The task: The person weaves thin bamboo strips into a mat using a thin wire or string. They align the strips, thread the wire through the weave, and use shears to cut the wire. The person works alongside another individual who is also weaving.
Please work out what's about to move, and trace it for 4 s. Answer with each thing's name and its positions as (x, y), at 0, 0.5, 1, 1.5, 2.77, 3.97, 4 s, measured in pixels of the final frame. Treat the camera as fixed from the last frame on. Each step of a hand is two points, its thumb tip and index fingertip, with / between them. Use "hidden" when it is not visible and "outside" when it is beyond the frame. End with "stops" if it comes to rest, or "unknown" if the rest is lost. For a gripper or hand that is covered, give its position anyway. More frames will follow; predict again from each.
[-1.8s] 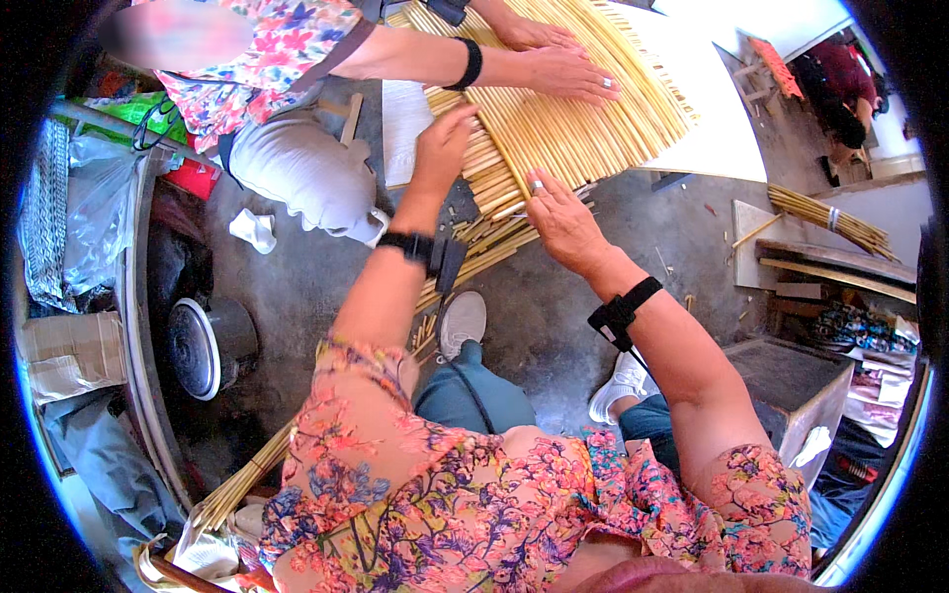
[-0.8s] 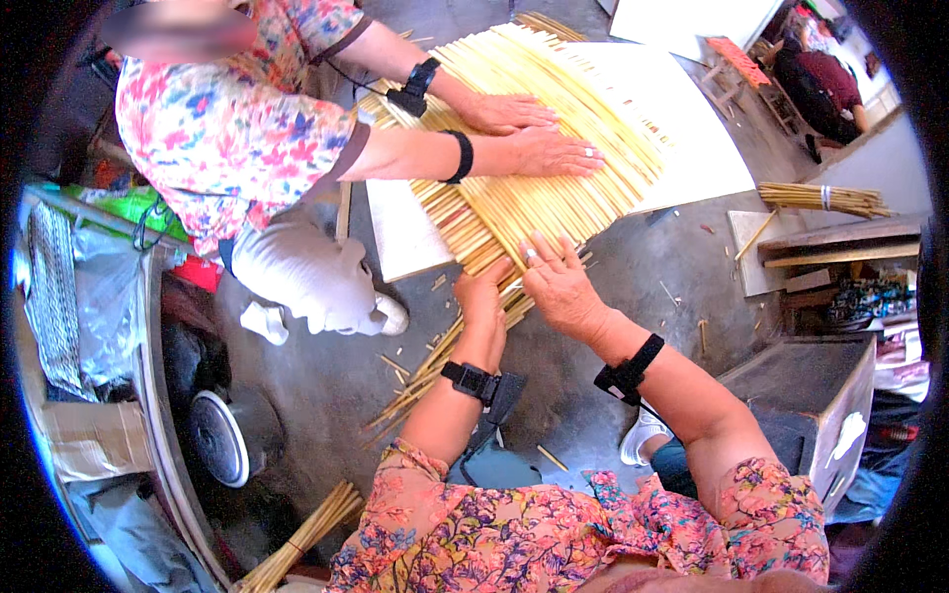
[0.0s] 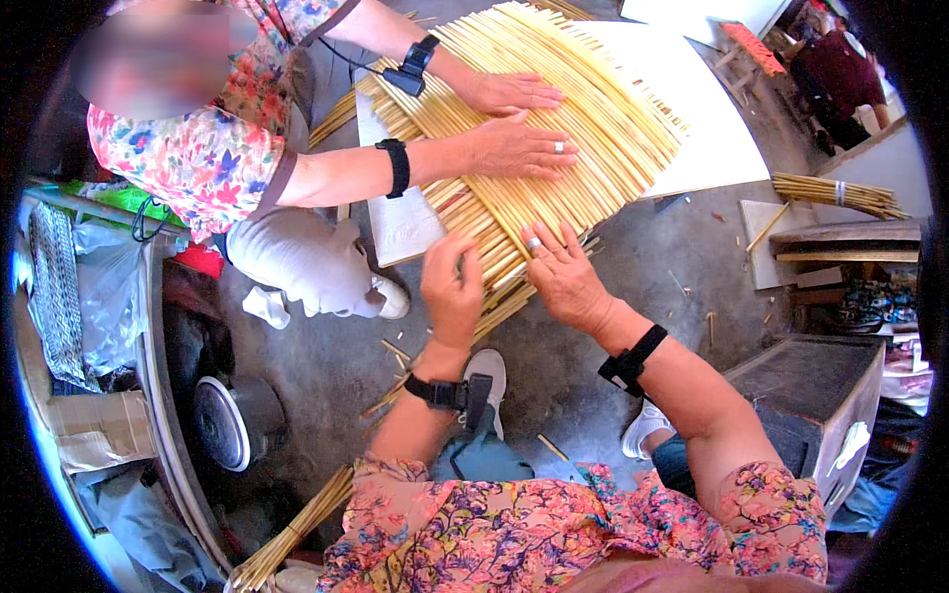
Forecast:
left hand: (474, 247)/(470, 237) (531, 212)/(545, 176) (530, 211)/(548, 182) (525, 222)/(547, 191) (517, 192)/(537, 165) (537, 223)/(552, 187) (537, 223)/(551, 187)
right hand: (535, 276)/(537, 267) (534, 278)/(537, 271) (598, 233)/(594, 240) (554, 232)/(547, 238) (896, 430)/(897, 427) (606, 138)/(627, 109) (603, 137)/(625, 109)

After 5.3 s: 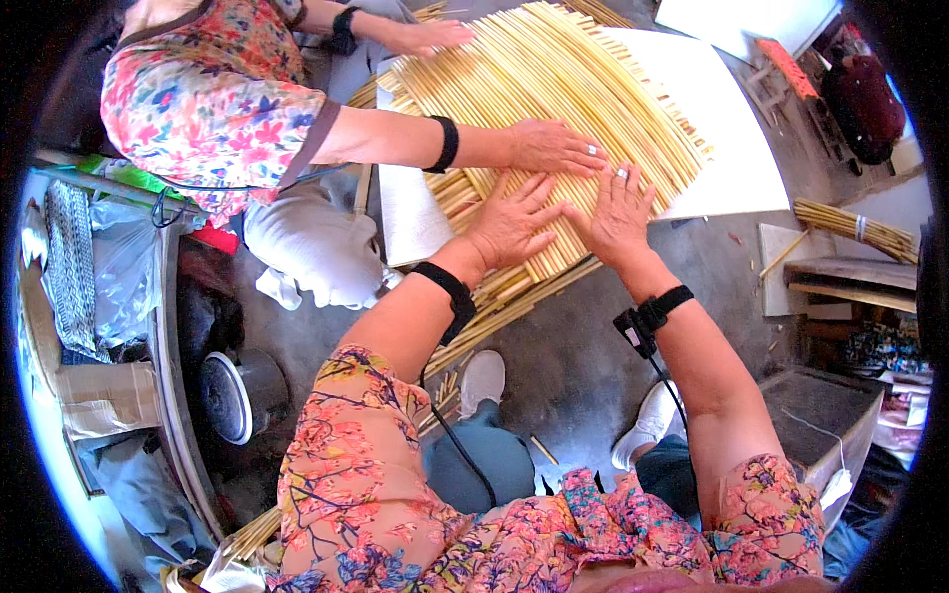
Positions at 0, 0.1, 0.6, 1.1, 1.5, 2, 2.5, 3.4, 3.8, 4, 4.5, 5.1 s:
thin white string with needle: (819, 430) (819, 430) (819, 430) (819, 430) (819, 430) (819, 430) (819, 430) (819, 430) (838, 440) (844, 443) (837, 445) (811, 487)
left hand: (553, 237)/(570, 204) (554, 235)/(570, 203) (558, 224)/(573, 198) (553, 221)/(575, 196) (548, 220)/(565, 192) (534, 229)/(554, 205) (531, 226)/(550, 203) unknown
right hand: (566, 209)/(613, 165) (564, 212)/(614, 166) (561, 217)/(611, 166) (541, 250)/(584, 192) (537, 249)/(578, 194) (540, 248)/(585, 192) (527, 253)/(580, 189) (810, 529)/(809, 530) (855, 482)/(861, 477) (850, 494)/(848, 496) (806, 510)/(807, 513) (783, 548)/(784, 547)

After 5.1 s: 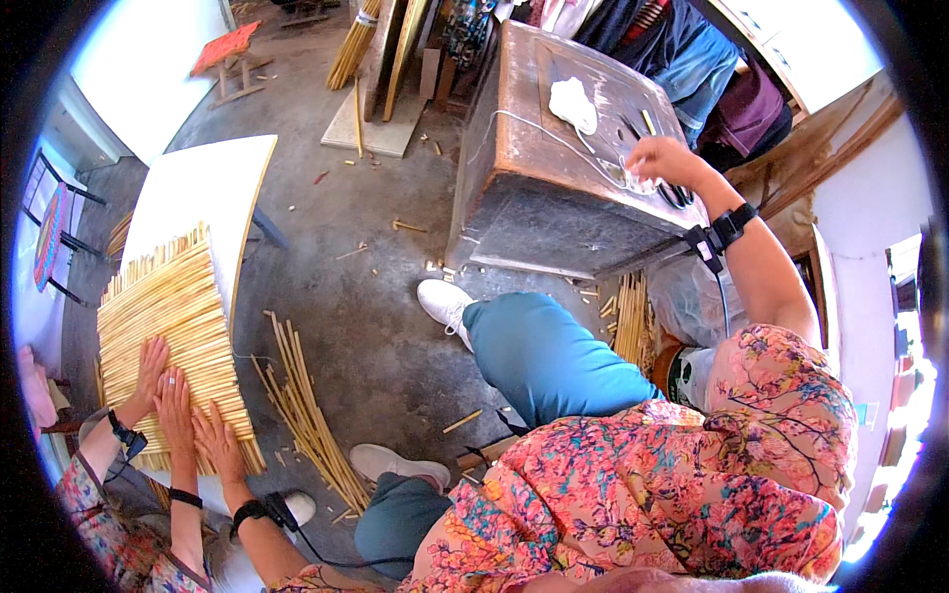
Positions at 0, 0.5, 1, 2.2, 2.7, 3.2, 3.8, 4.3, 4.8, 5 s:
thin white string with needle: (556, 138) (605, 113) hidden (330, 397) (329, 396) (329, 386) (332, 386) (332, 388) (309, 388) (309, 388)
left hand: (227, 423)/(211, 403) (233, 404)/(217, 383) (229, 417)/(212, 399) (227, 418)/(212, 401) (230, 420)/(214, 403) (224, 421)/(210, 405) (226, 419)/(209, 401) (230, 420)/(218, 407) stops
right hand: (636, 171)/(637, 169) (640, 118)/(641, 119) unknown

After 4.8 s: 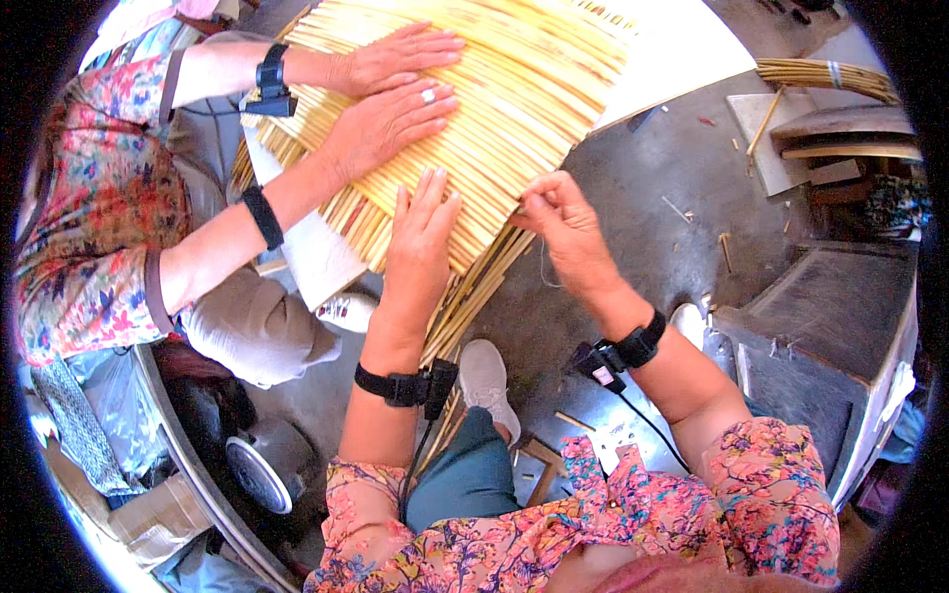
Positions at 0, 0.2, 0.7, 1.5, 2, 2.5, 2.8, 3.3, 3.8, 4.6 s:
thin white string with needle: (543, 270) (538, 271) (528, 275) (553, 266) (566, 261) hidden hidden hidden hidden (555, 263)
left hand: (443, 224)/(453, 197) (453, 222)/(460, 192) (500, 223)/(503, 170) (492, 216)/(507, 164) (482, 211)/(513, 165) unknown
right hand: (531, 198)/(527, 198) (525, 189)/(522, 189) (525, 187)/(522, 187) (530, 177)/(526, 181) (533, 186)/(530, 189) (508, 182)/(501, 168) (506, 185)/(497, 178) (510, 186)/(500, 181) (519, 185)/(507, 176) (521, 180)/(510, 179)

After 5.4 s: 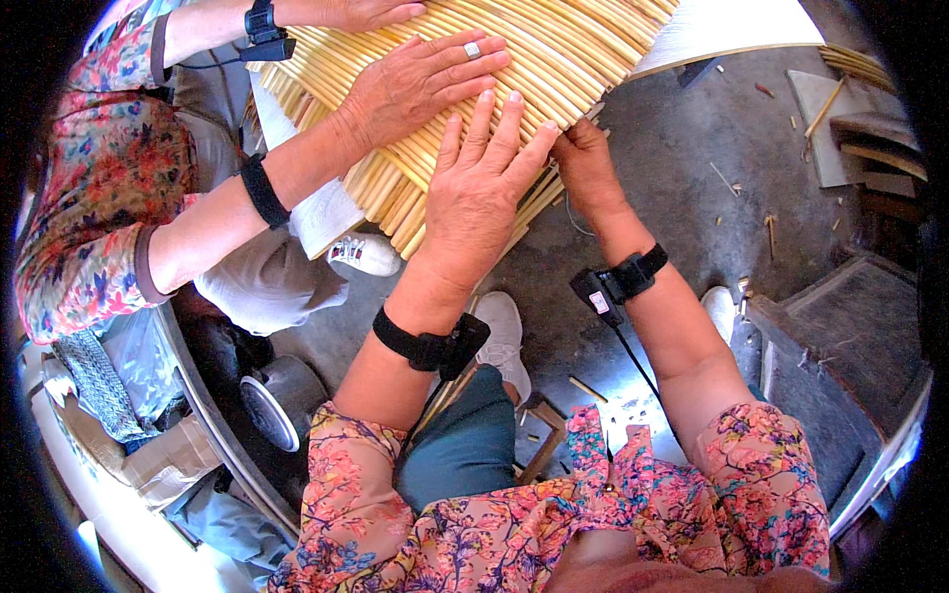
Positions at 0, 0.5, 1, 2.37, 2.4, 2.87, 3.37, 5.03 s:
thin white string with needle: (574, 222) (573, 223) (572, 223) (567, 222) (566, 223) (557, 239) (541, 252) hidden
left hand: (523, 165)/(550, 128) (523, 164)/(553, 127) (514, 163)/(554, 124) (515, 164)/(553, 122) (517, 164)/(553, 123) (521, 163)/(551, 123) (534, 154)/(552, 119) (545, 151)/(564, 116)
right hand: (542, 123)/(532, 111) (546, 123)/(536, 107) (546, 126)/(534, 110) (545, 118)/(536, 101) (546, 116)/(537, 97) (621, 143)/(610, 130) (558, 98)/(561, 84) unknown

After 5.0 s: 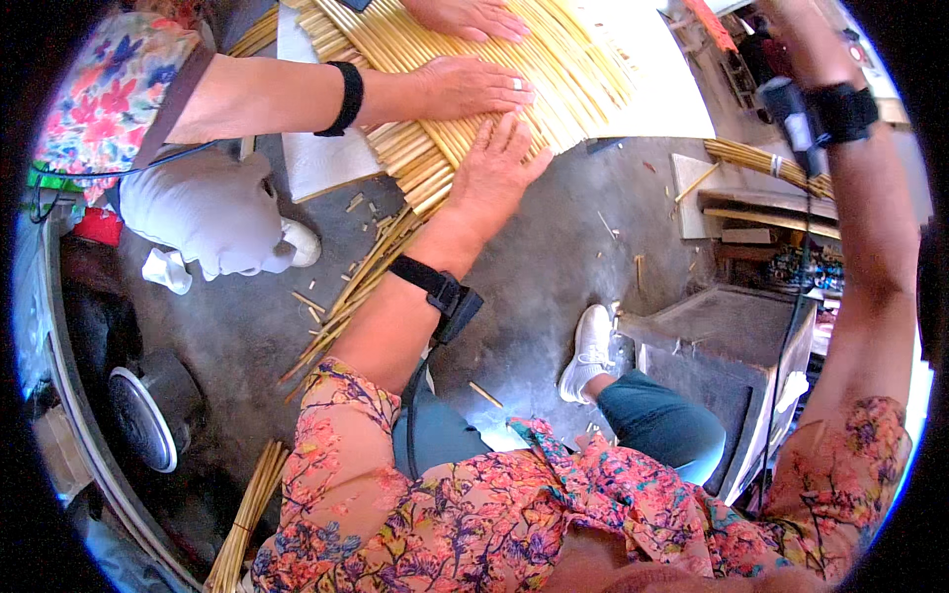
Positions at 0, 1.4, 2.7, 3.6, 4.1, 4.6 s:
left hand: (531, 169)/(551, 149) (522, 173)/(553, 151) (516, 160)/(525, 129) stops
right hand: outside (555, 120)/(554, 115) (546, 117)/(543, 114) (538, 113)/(533, 112) (533, 130)/(522, 125) (522, 141)/(523, 129)

